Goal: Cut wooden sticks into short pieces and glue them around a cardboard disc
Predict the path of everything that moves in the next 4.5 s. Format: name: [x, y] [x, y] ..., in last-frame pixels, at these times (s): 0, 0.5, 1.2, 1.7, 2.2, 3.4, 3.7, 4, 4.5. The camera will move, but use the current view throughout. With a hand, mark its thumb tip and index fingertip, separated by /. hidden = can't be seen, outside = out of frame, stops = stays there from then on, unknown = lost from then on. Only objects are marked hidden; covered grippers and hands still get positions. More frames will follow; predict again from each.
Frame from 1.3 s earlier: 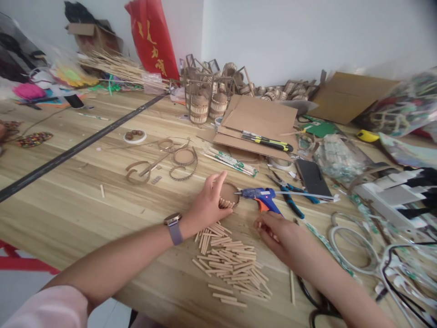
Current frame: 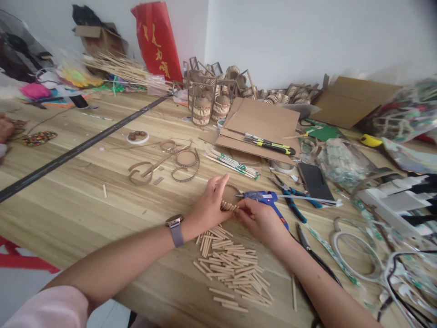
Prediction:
blue hot glue gun: [264, 199] [264, 199] [265, 200] [281, 193] [282, 204] [269, 215] stops
left hand: [231, 210]/[230, 173] [231, 210]/[230, 173] [229, 213]/[231, 174] [223, 209]/[234, 180] [227, 210]/[233, 181] [226, 209]/[228, 171] stops
right hand: [238, 210]/[235, 215] [238, 209]/[235, 214] [269, 213]/[270, 212] [274, 210]/[278, 204] [266, 215]/[266, 215] [256, 220]/[256, 224] stops

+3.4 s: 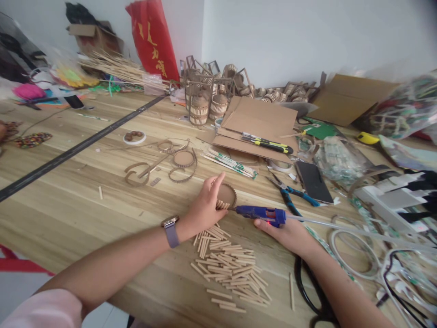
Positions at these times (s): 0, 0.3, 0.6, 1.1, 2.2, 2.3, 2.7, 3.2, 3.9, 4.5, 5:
blue hot glue gun: [266, 215] [265, 216] [265, 216] [264, 215] [264, 199] [262, 198] stops
right hand: [254, 220]/[253, 224] [252, 220]/[255, 226] [252, 220]/[255, 226] [252, 220]/[254, 225] [260, 203]/[257, 212] [261, 202]/[259, 209] [247, 240]/[243, 243] [238, 245]/[236, 256] [242, 214]/[242, 212] [238, 211]/[235, 213] [237, 211]/[233, 214]

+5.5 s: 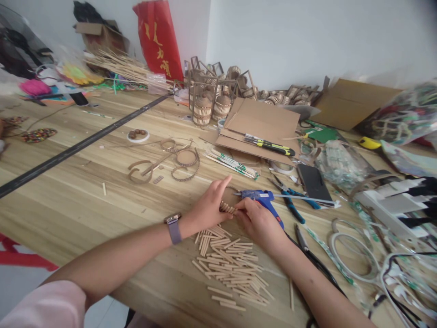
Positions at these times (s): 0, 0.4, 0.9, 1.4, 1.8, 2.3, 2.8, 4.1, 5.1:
blue hot glue gun: [262, 199] [262, 199] [261, 198] [265, 196] [291, 201] [276, 213] [271, 219] [269, 219] [267, 218]
right hand: [238, 210]/[234, 212] [237, 210]/[234, 212] [264, 202]/[269, 208] [266, 211]/[268, 209] [282, 211]/[274, 214] [265, 219]/[267, 224] [260, 224]/[256, 222] stops

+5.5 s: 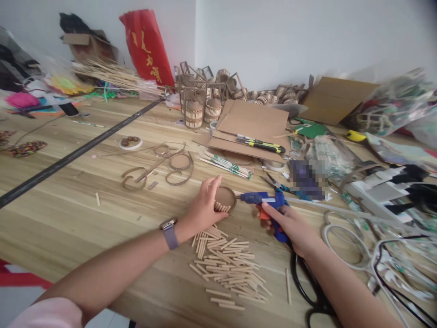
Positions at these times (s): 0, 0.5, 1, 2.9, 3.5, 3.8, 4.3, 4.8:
blue hot glue gun: [269, 201] [259, 199] stops
right hand: [259, 203]/[259, 215] [331, 194]/[322, 187] unknown

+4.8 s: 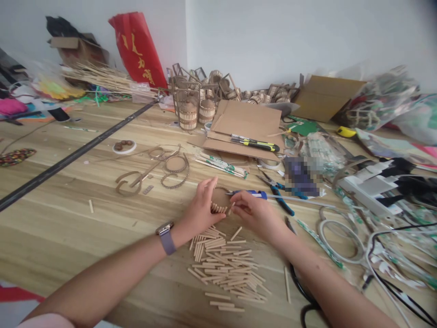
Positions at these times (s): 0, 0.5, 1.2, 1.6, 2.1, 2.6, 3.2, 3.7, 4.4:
blue hot glue gun: [255, 196] [255, 196] [255, 196] [255, 196] [255, 196] [255, 196] [255, 199] [272, 198] [261, 212]
right hand: [235, 207]/[231, 206] [232, 208]/[228, 208] [231, 209]/[226, 211] [231, 209]/[226, 211] [230, 210]/[227, 211] [229, 209]/[225, 210] [258, 213]/[262, 213] [260, 212]/[263, 212] [253, 218]/[259, 228]

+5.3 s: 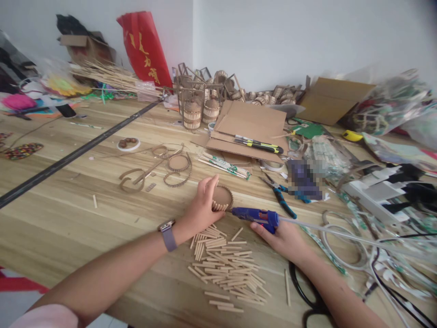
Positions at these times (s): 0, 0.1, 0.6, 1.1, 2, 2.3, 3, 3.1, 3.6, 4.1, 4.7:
blue hot glue gun: [259, 218] [259, 218] [259, 218] [260, 217] [255, 196] stops
short wooden stick: [237, 234] [237, 234] [237, 234] [237, 234] [237, 234] [234, 226] [230, 210] [229, 210] [227, 209] [227, 209] hidden
right hand: [252, 222]/[251, 225] [252, 222]/[250, 225] [252, 222]/[250, 224] [252, 222]/[251, 224] [240, 231]/[238, 238] [236, 233]/[233, 238] [233, 210]/[230, 213] [233, 211]/[229, 214] [229, 209]/[227, 213] [229, 209]/[227, 213] [254, 199]/[257, 204]

